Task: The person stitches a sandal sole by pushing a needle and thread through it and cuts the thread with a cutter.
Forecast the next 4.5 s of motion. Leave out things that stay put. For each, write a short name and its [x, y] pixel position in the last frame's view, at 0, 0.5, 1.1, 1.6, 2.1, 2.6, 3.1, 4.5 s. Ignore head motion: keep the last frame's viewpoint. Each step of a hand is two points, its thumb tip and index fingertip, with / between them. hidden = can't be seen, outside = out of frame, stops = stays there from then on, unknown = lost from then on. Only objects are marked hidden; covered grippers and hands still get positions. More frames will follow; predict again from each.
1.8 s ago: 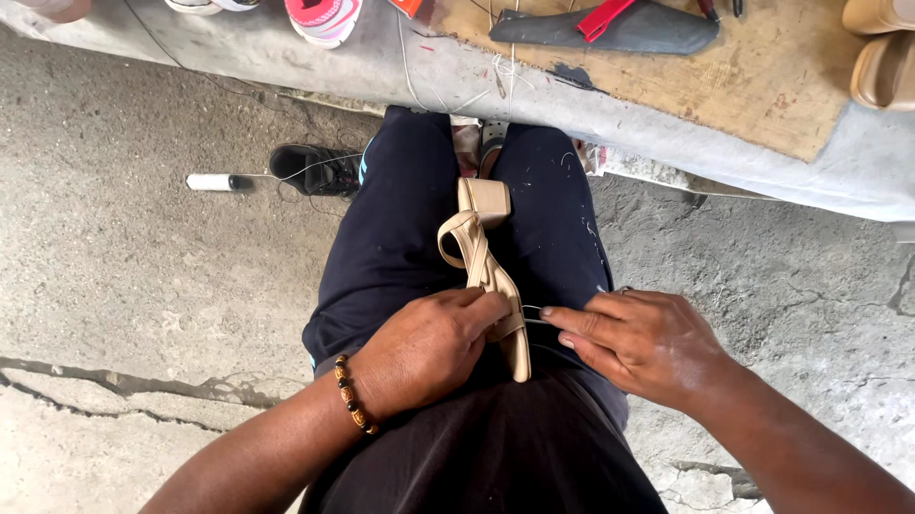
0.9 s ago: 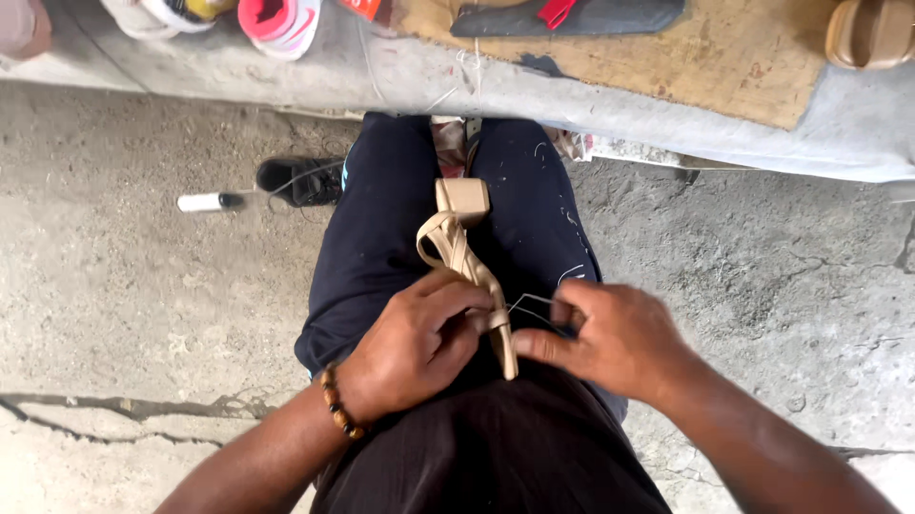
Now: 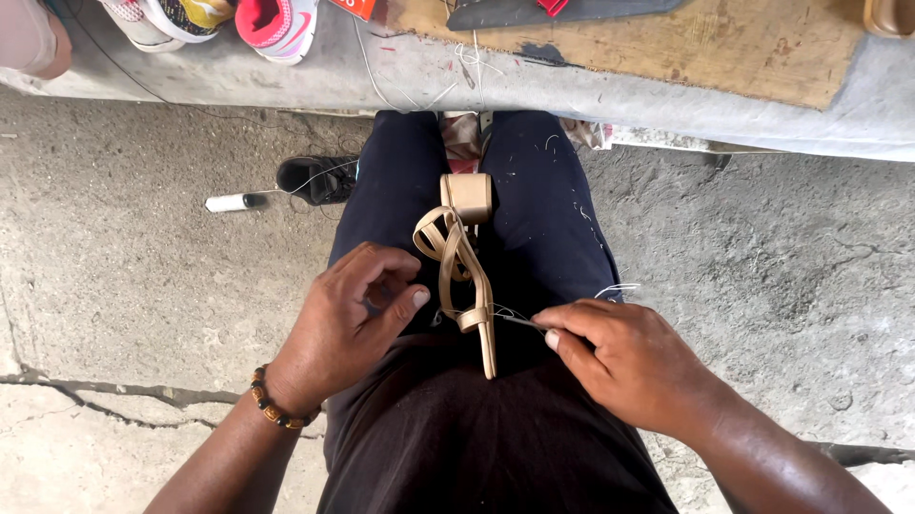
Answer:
beige block-heel sandal: [466, 263] [464, 263] [453, 242] [451, 239] [452, 227] [456, 236] [455, 231] [466, 263]
stitching awl needle: [529, 324] [516, 309] [528, 335] [767, 388] [516, 310] [531, 298] [568, 295] [525, 310]
white stitching thread: [505, 311] [502, 310] [505, 324] [586, 333] [528, 254] [542, 264] [540, 263] [424, 292]
left hand: [424, 291]/[418, 276] [436, 299]/[443, 278] [502, 368]/[528, 289] [517, 332]/[519, 331] [481, 291]/[485, 292] [496, 295]/[493, 299] [496, 300]/[494, 302] [391, 269]/[354, 292]
right hand: [550, 336]/[534, 320] [537, 321]/[518, 303] [545, 344]/[537, 346] [764, 412]/[723, 425] [532, 324]/[518, 310] [551, 308]/[534, 291] [547, 308]/[537, 257] [489, 349]/[552, 337]

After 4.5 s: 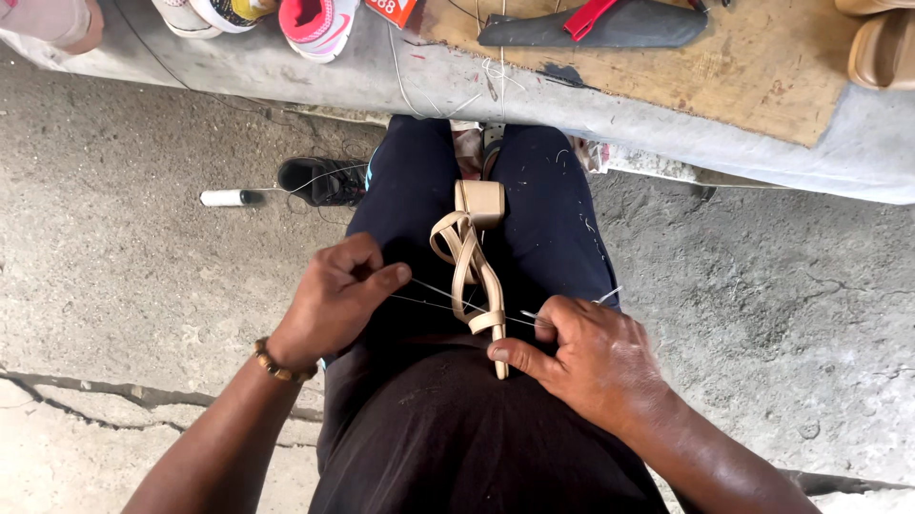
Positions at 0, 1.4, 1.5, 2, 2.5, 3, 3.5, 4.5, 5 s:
beige block-heel sandal: [478, 266] [473, 266] [474, 269] [475, 268] [474, 267] [471, 263] [466, 256] [490, 266] [497, 280]
stitching awl needle: [532, 316] [616, 302] [682, 290] [517, 340] [514, 339] [518, 341] [528, 349] [551, 315] [561, 322]
white stitching thread: [436, 291] [540, 299] [555, 322] [524, 347] [524, 347] [524, 347] [524, 347] [524, 347] [488, 336]
left hand: [404, 268]/[367, 287] [468, 333]/[446, 280] [485, 358]/[469, 304] [476, 350]/[457, 333] [483, 351]/[462, 331] [501, 359]/[477, 332] [498, 357]/[472, 327] [498, 356]/[496, 288] [462, 354]/[476, 354]
right hand: [496, 351]/[556, 343] [621, 276]/[618, 257] [686, 277]/[663, 257] [556, 368]/[522, 330] [558, 368]/[522, 332] [580, 363]/[525, 338] [569, 359]/[518, 336] [572, 331]/[541, 311] [576, 336]/[564, 311]

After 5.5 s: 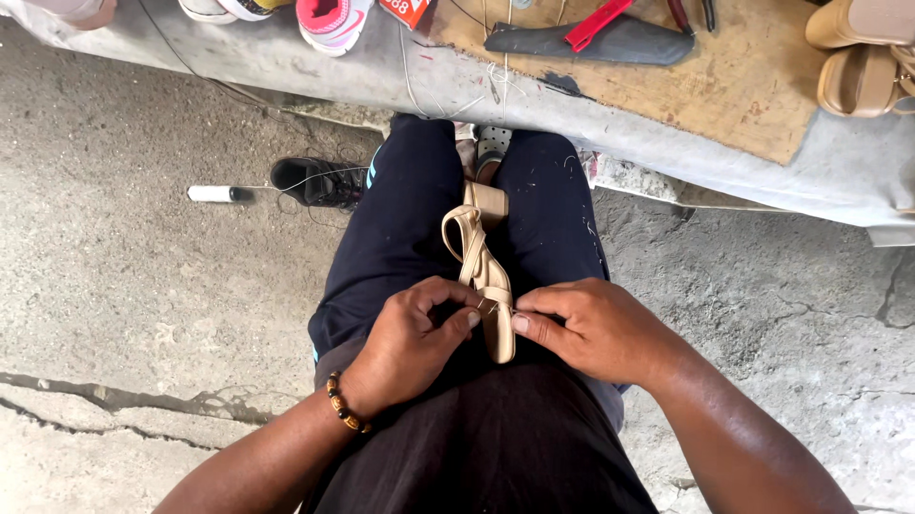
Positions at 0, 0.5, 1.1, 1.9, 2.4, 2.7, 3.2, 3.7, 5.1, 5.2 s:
beige block-heel sandal: [483, 266] [482, 264] [481, 265] [483, 267] [480, 263] [479, 263] [479, 263] [477, 263] [473, 238] [471, 238]
stitching awl needle: [515, 310] [512, 310] [510, 311] [534, 318] [510, 315] [528, 326] [512, 307] [514, 317] stops
white stitching thread: [483, 308] [478, 306] [486, 310] [521, 311] [502, 311] [505, 310] [498, 305] [502, 314] [506, 305] [506, 302]
left hand: [475, 312]/[479, 309] [465, 322]/[474, 315] [474, 311]/[483, 304] [477, 321]/[488, 311] [471, 339]/[460, 304] [440, 320]/[442, 300] [439, 296]/[444, 275] [451, 301]/[463, 281] [490, 288]/[487, 291] [490, 288]/[487, 291]
right hand: [520, 315]/[504, 319] [513, 316]/[500, 319] [512, 319]/[500, 318] [501, 331]/[556, 341] [534, 326]/[513, 337] [552, 342]/[535, 325] [532, 320]/[516, 300] [538, 329]/[520, 313] stops

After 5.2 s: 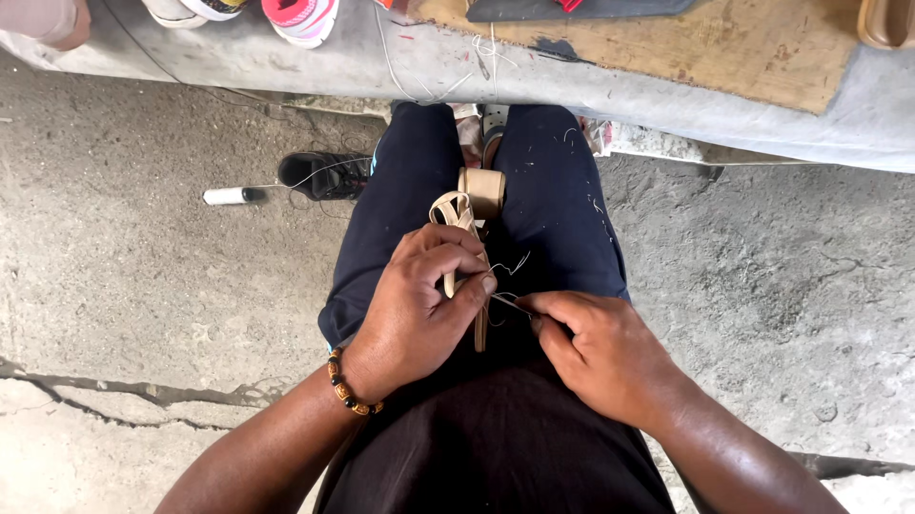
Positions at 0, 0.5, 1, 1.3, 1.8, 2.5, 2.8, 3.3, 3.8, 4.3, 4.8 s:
beige block-heel sandal: [466, 228] [469, 229] [468, 222] [468, 222] [471, 255] [474, 255] stops
stitching awl needle: [515, 306] [538, 288] [633, 304] [544, 281] [645, 287] [680, 284] [686, 295] [693, 279] [707, 275] [687, 294] [670, 310]
white stitching thread: [505, 294] [519, 279] [553, 285] [520, 284] [543, 292] [549, 298] [557, 300] [551, 295] [565, 295] [555, 305] [548, 316]
left hand: [488, 280]/[485, 285] [497, 274]/[498, 272] [505, 283]/[504, 284] [505, 291]/[503, 292] [470, 309]/[466, 295] [481, 305]/[478, 284] [491, 293]/[492, 285] [483, 303]/[480, 280] [476, 315]/[475, 321] [470, 329]/[444, 342] [348, 304]/[320, 336]
right hand: [537, 320]/[518, 305] [558, 301]/[541, 284] [638, 297]/[612, 289] [528, 290]/[518, 257] [630, 292]/[615, 305] [668, 321]/[658, 336] [668, 335]/[659, 346] [671, 313]/[666, 334] [690, 305]/[680, 325] [668, 328]/[658, 344] [651, 338]/[659, 361]

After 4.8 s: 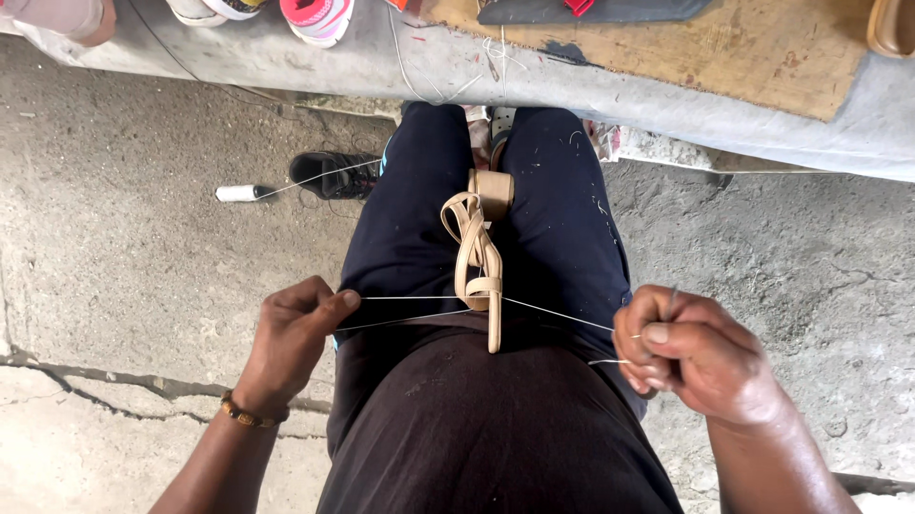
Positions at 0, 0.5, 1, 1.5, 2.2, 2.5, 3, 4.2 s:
stitching awl needle: [672, 306] [721, 276] [542, 287] [563, 277] [593, 264] [532, 268] [531, 284] [528, 303]
white stitching thread: [550, 311] [560, 296] [511, 299] [507, 307] [573, 261] stops
left hand: [354, 296]/[325, 327] [458, 324]/[462, 290] [471, 318]/[467, 305] [478, 312]/[420, 299] [501, 352]/[452, 323] [470, 335]/[447, 321] [477, 341]/[445, 306] [465, 305]/[467, 287]
right hand: [653, 334]/[660, 357] [694, 279]/[688, 278] [526, 310]/[513, 309] [499, 308]/[523, 330] [583, 277]/[559, 258] [521, 304]/[511, 255] [524, 312]/[524, 313] [545, 330]/[517, 288]

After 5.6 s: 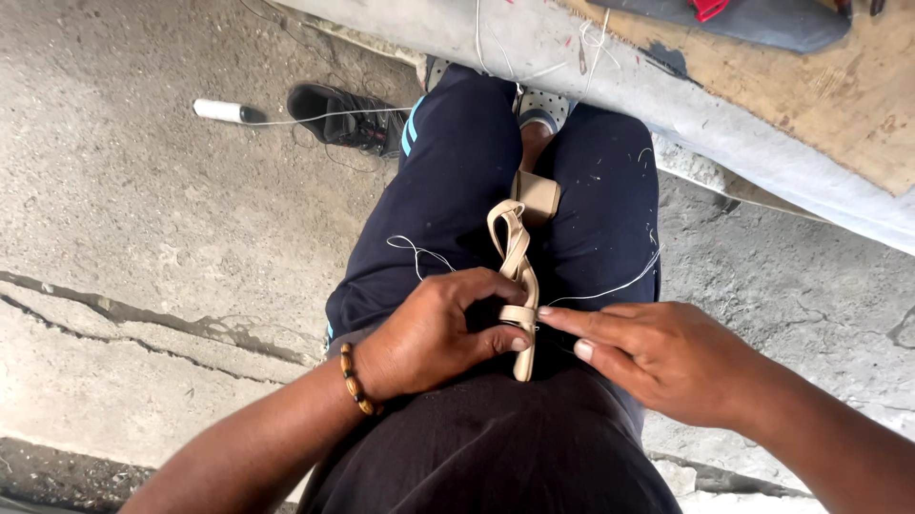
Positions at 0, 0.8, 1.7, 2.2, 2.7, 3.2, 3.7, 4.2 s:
stitching awl needle: [550, 330] [549, 316] [586, 317] [689, 337] [666, 345] [572, 321] [573, 338] [575, 334]
white stitching thread: [600, 293] [500, 336] [569, 294] [593, 315] [588, 318] [543, 304] stops
left hand: [529, 345]/[527, 301] [508, 327]/[519, 318] [514, 331]/[525, 321] [561, 371]/[512, 338] [485, 307]/[453, 325] [404, 251]/[375, 202] [514, 337]/[531, 296] [511, 330]/[533, 296]
right hand: [586, 351]/[541, 312] [561, 329]/[549, 324] [556, 329]/[616, 345] [683, 353]/[666, 398] [675, 354]/[632, 377] [590, 335]/[573, 317] [594, 349]/[572, 333] [594, 348]/[576, 331]

